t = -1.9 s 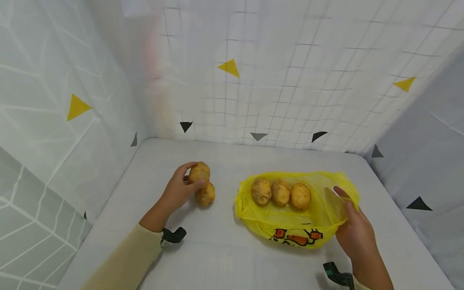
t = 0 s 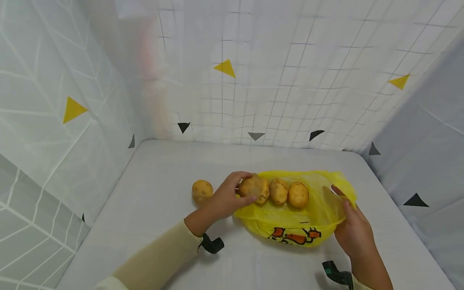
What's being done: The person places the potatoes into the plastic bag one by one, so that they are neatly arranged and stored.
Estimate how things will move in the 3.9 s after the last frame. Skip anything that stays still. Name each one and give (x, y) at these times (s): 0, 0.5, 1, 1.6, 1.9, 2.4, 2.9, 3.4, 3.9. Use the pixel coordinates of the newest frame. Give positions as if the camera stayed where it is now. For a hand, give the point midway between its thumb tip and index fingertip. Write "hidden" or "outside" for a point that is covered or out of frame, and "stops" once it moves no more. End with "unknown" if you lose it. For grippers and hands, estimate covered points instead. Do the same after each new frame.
brownish oval potato: (251, 188) (263, 197) (269, 205) (274, 211) stops
left hand: (261, 186) (273, 195) (280, 204) (285, 211) (286, 213) (286, 216) (286, 216) (280, 207) unknown

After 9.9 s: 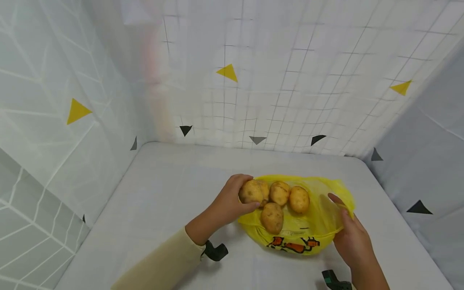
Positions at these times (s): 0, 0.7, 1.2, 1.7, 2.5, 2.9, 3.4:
round yellow potato: (252, 193) (273, 198) (290, 207) (296, 210) (302, 216) (302, 220) hidden
yellow plastic bag: (298, 222) (298, 221) (304, 223) (309, 223) (313, 223) (313, 223) hidden
left hand: (261, 191) (283, 197) (301, 205) (306, 209) (313, 216) (311, 222) unknown

